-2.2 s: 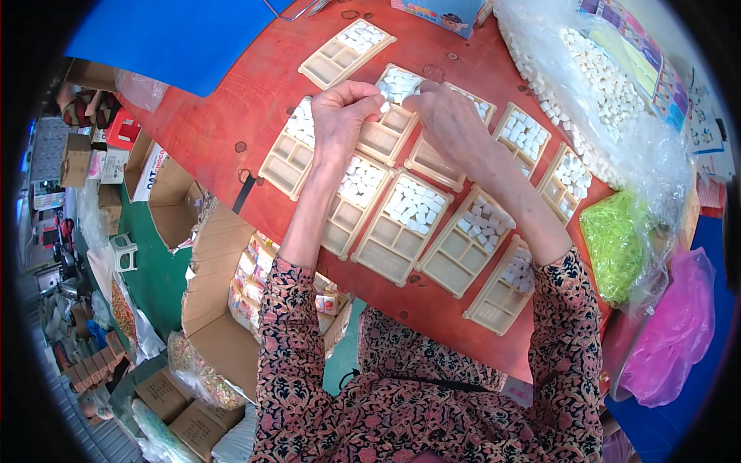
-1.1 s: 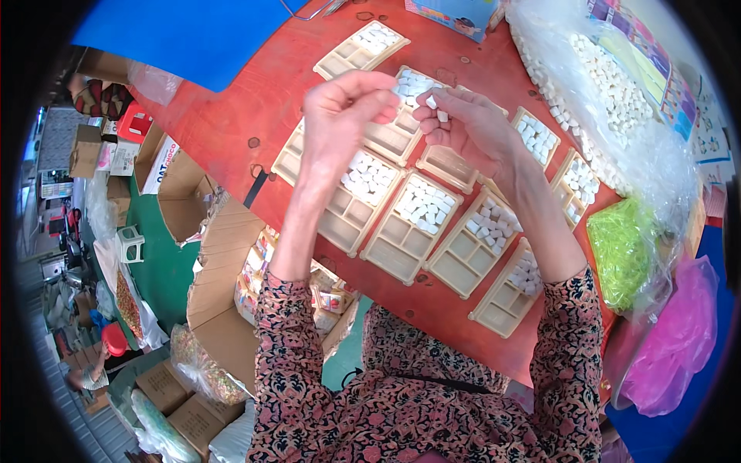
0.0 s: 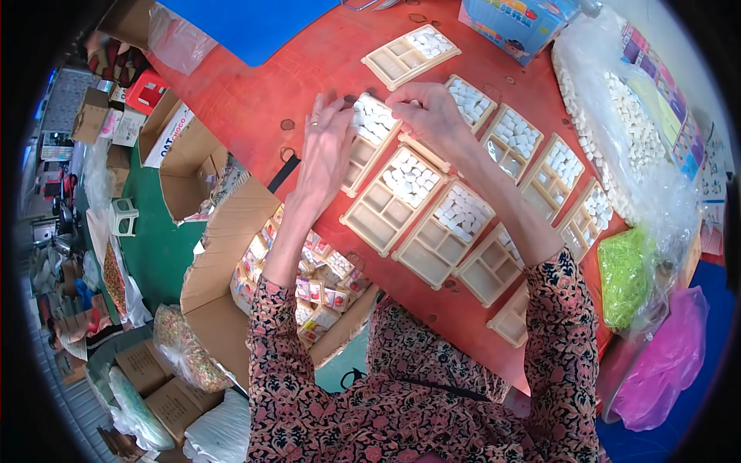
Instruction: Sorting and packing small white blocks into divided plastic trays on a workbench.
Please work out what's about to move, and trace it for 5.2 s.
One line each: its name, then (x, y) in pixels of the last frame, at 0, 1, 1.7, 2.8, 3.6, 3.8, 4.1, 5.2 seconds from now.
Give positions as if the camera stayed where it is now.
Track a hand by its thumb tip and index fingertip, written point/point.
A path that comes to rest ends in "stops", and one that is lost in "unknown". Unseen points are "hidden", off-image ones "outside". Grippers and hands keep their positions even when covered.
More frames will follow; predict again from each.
left hand: (356, 130)/(353, 108) (339, 113)/(339, 102) (360, 139)/(353, 120) (359, 138)/(353, 119) (350, 133)/(350, 110) (344, 135)/(357, 112) (339, 148)/(359, 116) (343, 147)/(365, 120)
right hand: (393, 107)/(389, 106) (391, 95)/(386, 108) (351, 113)/(362, 110) (373, 115)/(371, 108) (385, 104)/(385, 108) (385, 100)/(385, 103) (379, 98)/(380, 100) (384, 110)/(383, 105)

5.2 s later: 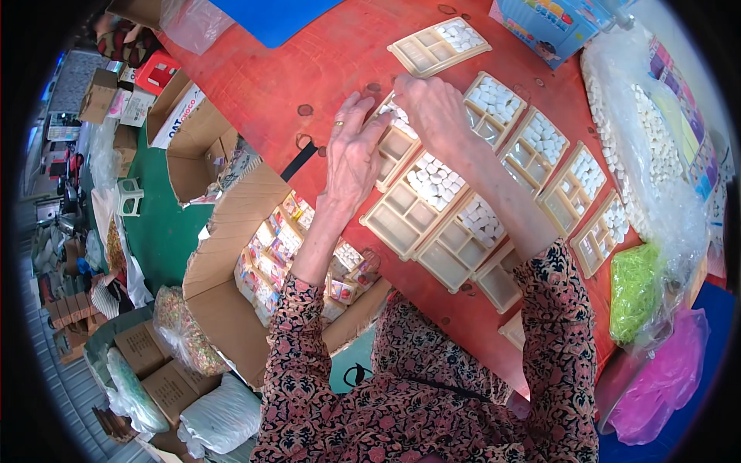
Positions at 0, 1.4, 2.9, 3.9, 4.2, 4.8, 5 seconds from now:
right hand: (409, 102)/(408, 97) (415, 95)/(418, 95) (424, 105)/(425, 107) (420, 111)/(422, 110) (419, 110)/(421, 108) (434, 107)/(436, 106) (444, 104)/(444, 106)

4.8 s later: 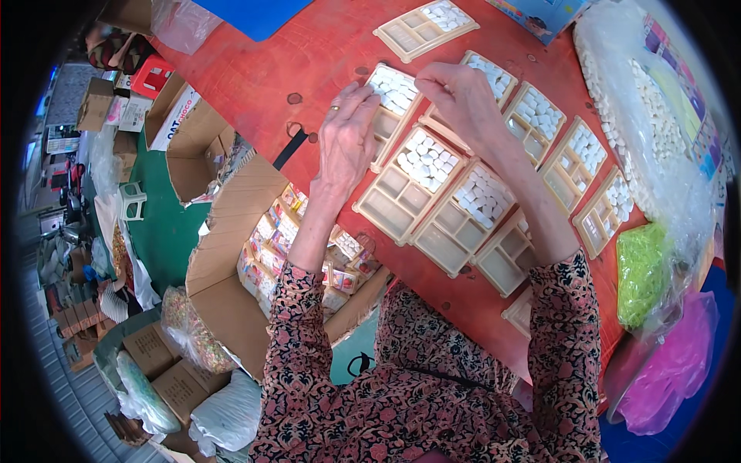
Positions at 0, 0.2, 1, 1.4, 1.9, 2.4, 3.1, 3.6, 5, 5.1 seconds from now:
left hand: (363, 118)/(376, 97) (361, 116)/(375, 96) (364, 162)/(370, 140) (397, 188)/(390, 159) (398, 187)/(394, 166) (399, 188)/(396, 170) (402, 190)/(395, 162) (419, 200)/(413, 162) (419, 202)/(405, 169) (418, 202)/(404, 170)
right hand: (424, 86)/(426, 86) (434, 83)/(435, 86) (533, 99)/(516, 99) (435, 124)/(436, 124) (401, 134)/(401, 130) (414, 137)/(415, 134) (415, 135)/(419, 133) (461, 128)/(463, 133) (535, 161)/(525, 176) (536, 161)/(525, 175)

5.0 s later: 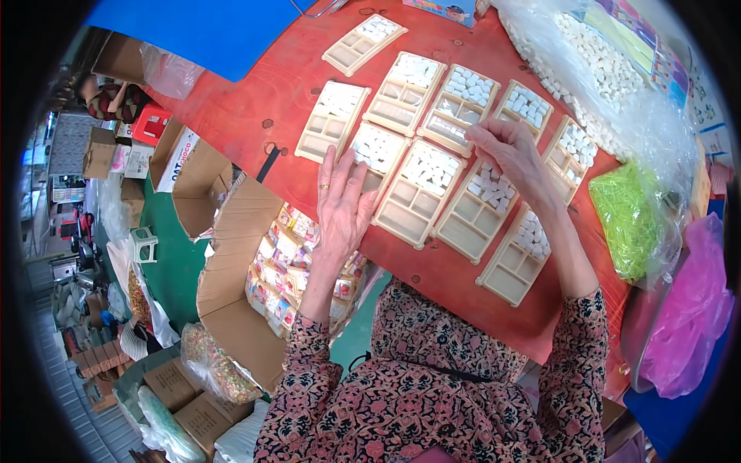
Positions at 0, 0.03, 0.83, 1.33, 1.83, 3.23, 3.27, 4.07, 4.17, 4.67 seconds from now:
left hand: (377, 191)/(362, 165) (376, 190)/(362, 166) (368, 186)/(360, 168) (364, 186)/(357, 167) (362, 186)/(354, 169) (494, 118)/(496, 112) (491, 117)/(493, 112) (526, 99)/(532, 106) (532, 88)/(545, 105) (563, 129)/(562, 123)
right hand: (471, 128)/(470, 146) (472, 128)/(469, 145) (473, 129)/(473, 136) (479, 116)/(477, 130) (482, 116)/(479, 126) (524, 131)/(524, 126) (523, 134)/(522, 127) (531, 115)/(536, 116) (533, 113)/(539, 112) (584, 153)/(587, 141)

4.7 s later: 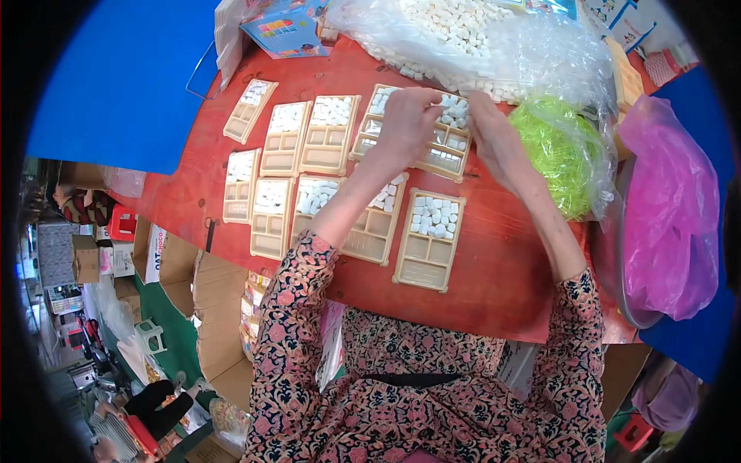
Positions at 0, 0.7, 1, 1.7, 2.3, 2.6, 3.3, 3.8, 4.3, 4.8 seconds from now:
small white block: hidden hidden hidden hidden (414, 96) (424, 104) (443, 119) (433, 97) (437, 26) hidden
left hand: (440, 106)/(439, 102) (443, 115)/(437, 111) (439, 112)/(436, 107) (447, 118)/(447, 112) (437, 100)/(436, 102) (434, 99)/(437, 99) (442, 126)/(447, 117) (446, 98)/(450, 102) (422, 16)/(427, 17) (418, 10)/(410, 2)
right hand: (473, 118)/(472, 106) (454, 141)/(459, 109) (441, 143)/(452, 113) (467, 133)/(463, 125) (459, 102)/(460, 101) (464, 121)/(466, 120) (455, 128)/(456, 122) (450, 105)/(443, 96) (467, 112)/(461, 106) (454, 114)/(449, 103)

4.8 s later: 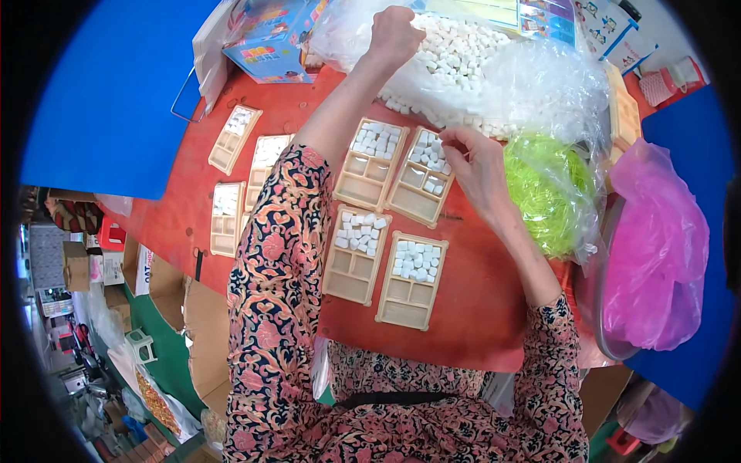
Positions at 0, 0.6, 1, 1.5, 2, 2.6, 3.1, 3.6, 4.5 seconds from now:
left hand: (415, 38)/(408, 29) (430, 140)/(428, 142) (433, 153)/(431, 149) (423, 151)/(419, 147) (427, 152)/(425, 144) (432, 154)/(431, 145) (431, 164)/(426, 157) (418, 155)/(414, 152) (353, 215)/(355, 214)
right hand: (450, 149)/(445, 138) (441, 172)/(440, 164) (456, 167)/(456, 162) (442, 148)/(442, 142) (455, 135)/(455, 133) (450, 152)/(448, 152) (445, 169)/(445, 163) (450, 167)/(451, 161) (431, 193)/(432, 189)

